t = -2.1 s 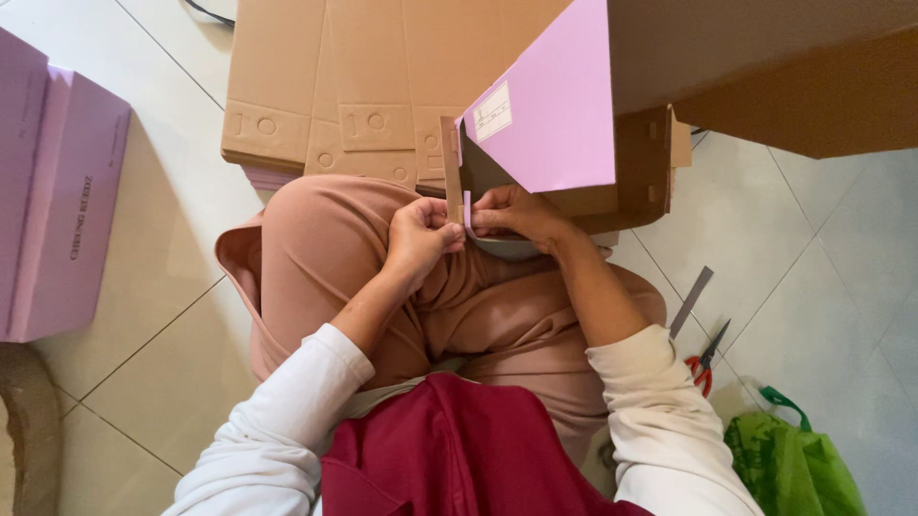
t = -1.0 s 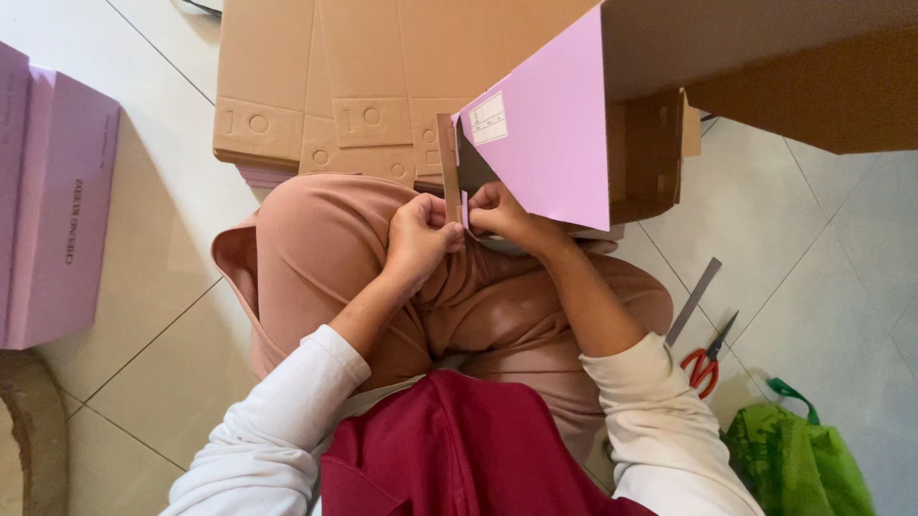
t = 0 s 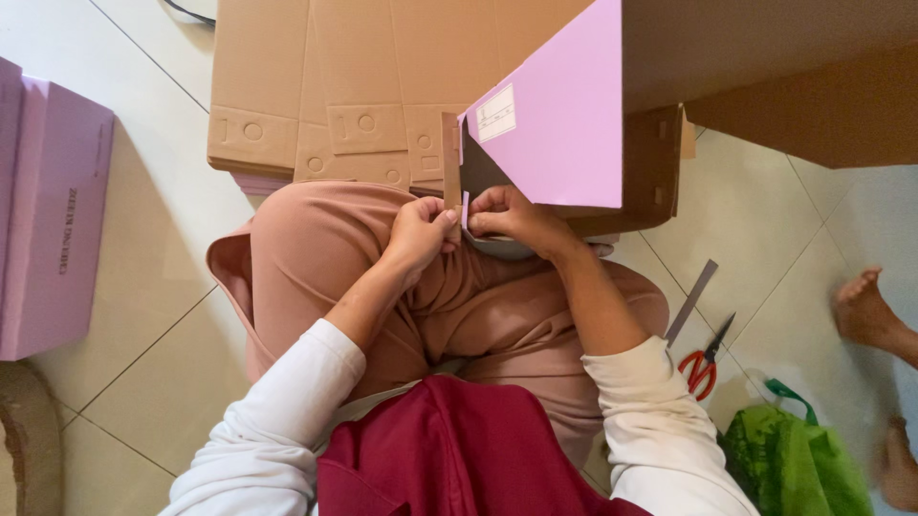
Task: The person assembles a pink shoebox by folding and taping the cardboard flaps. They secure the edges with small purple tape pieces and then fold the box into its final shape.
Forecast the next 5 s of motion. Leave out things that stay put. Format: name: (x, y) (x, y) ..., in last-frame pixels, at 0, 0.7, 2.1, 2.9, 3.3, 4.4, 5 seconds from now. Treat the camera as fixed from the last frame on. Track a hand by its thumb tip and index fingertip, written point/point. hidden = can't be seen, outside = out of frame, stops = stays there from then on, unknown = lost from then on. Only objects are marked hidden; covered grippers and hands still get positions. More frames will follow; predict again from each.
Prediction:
left hand: (453, 209)/(459, 216) (457, 215)/(460, 218) (469, 202)/(457, 224) (462, 201)/(449, 223) (473, 217)/(449, 232) (466, 212)/(445, 207) (457, 183)/(450, 190)

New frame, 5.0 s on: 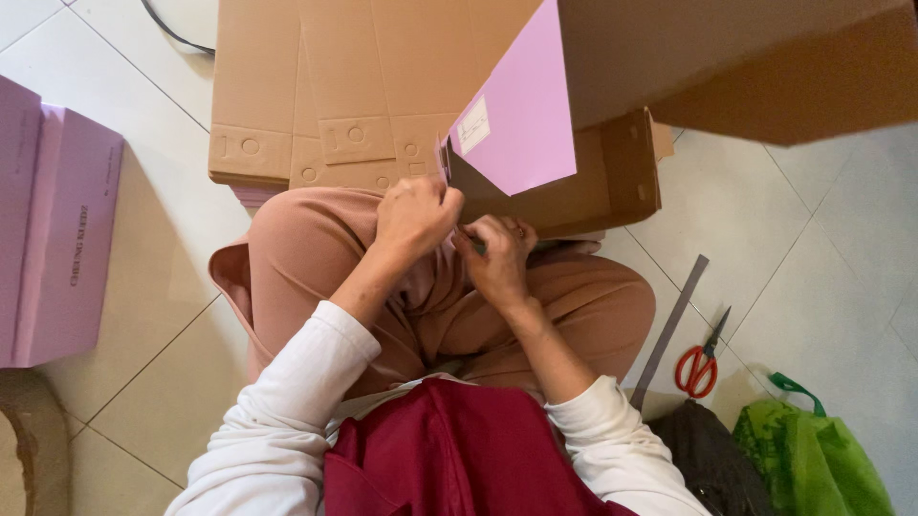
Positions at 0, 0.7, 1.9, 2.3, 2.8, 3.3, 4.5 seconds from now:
pink cardboard shoebox with hinged lid: (585, 123) (545, 125) (538, 68) (530, 66) (501, 60) (505, 51) (500, 78)
left hand: (451, 196)/(445, 204) (440, 184)/(446, 178) (446, 129)/(391, 17) (408, 62)/outside (342, 47)/(338, 40) outside (392, 36)/(381, 26)
right hand: (456, 238)/(466, 236) (495, 238)/(503, 232) (714, 119)/(799, 96) (681, 63)/(726, 6) (695, 81)/(708, 60) (723, 88)/(737, 62) (616, 142)/(625, 121)

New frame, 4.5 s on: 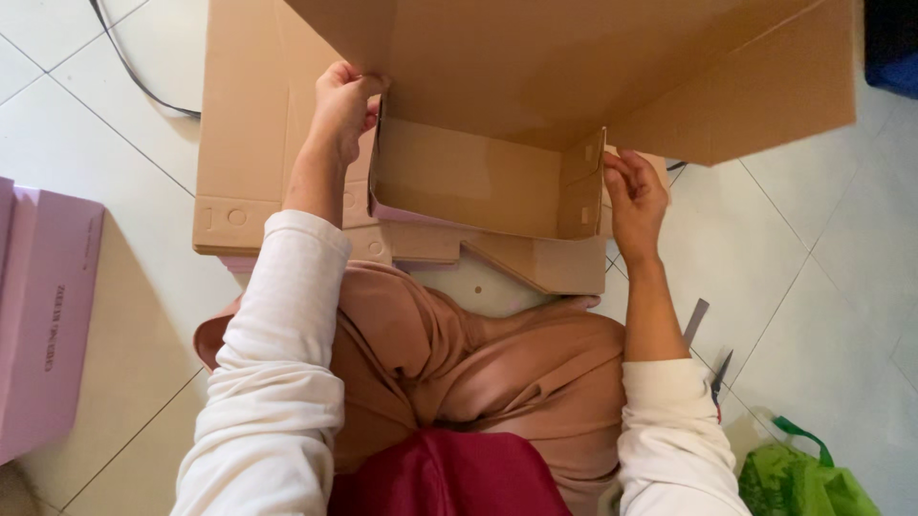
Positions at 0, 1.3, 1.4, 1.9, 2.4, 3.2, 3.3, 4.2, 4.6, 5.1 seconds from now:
pink cardboard shoebox with hinged lid: (495, 115) (485, 120) (484, 119) (485, 114) (470, 107) (476, 106) (477, 106) (471, 105) (467, 151) (478, 122)
left hand: (385, 73)/(374, 63) (362, 84)/(348, 37) (355, 81)/(350, 48) (303, 87)/(271, 49) (271, 53)/(199, 8) (342, 44)/(335, 27) (341, 46)/(332, 31) (270, 48)/(239, 30) (306, 88)/(288, 77) (334, 100)/(316, 28)
right hand: (612, 174)/(621, 153) (615, 154)/(608, 151) (614, 155)/(606, 155) (612, 165)/(620, 151) (602, 166)/(603, 154) (601, 169)/(599, 165) (602, 169)/(600, 165) (689, 178)/(742, 159) (614, 193)/(628, 180) (566, 184)/(576, 174)

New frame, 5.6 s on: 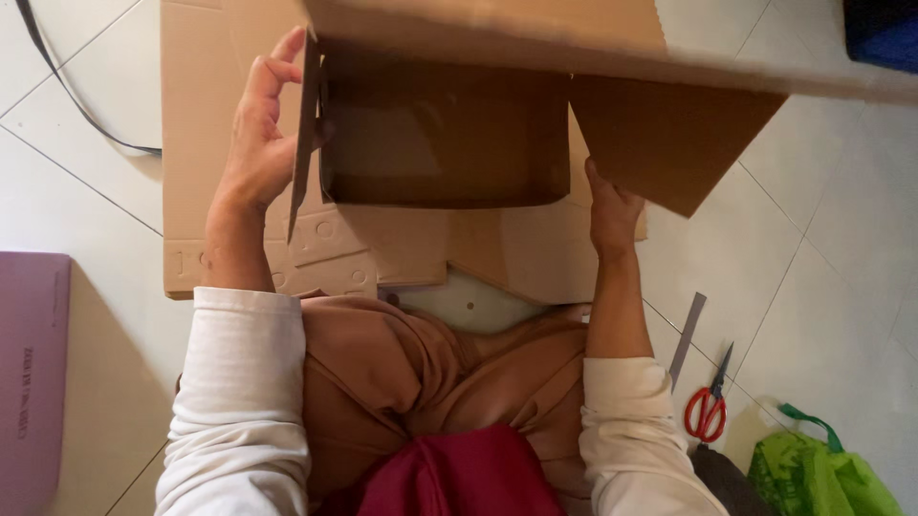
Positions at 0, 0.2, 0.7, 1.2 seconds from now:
pink cardboard shoebox with hinged lid: (452, 97) (461, 110) (469, 116) (491, 177)
left hand: (339, 125)/(309, 80) (348, 137)/(323, 92) (358, 148)/(350, 77) (352, 178)/(328, 70)
right hand: (591, 161)/(598, 153) (605, 159)/(632, 131) (656, 150)/(659, 128) (756, 262)/(786, 217)

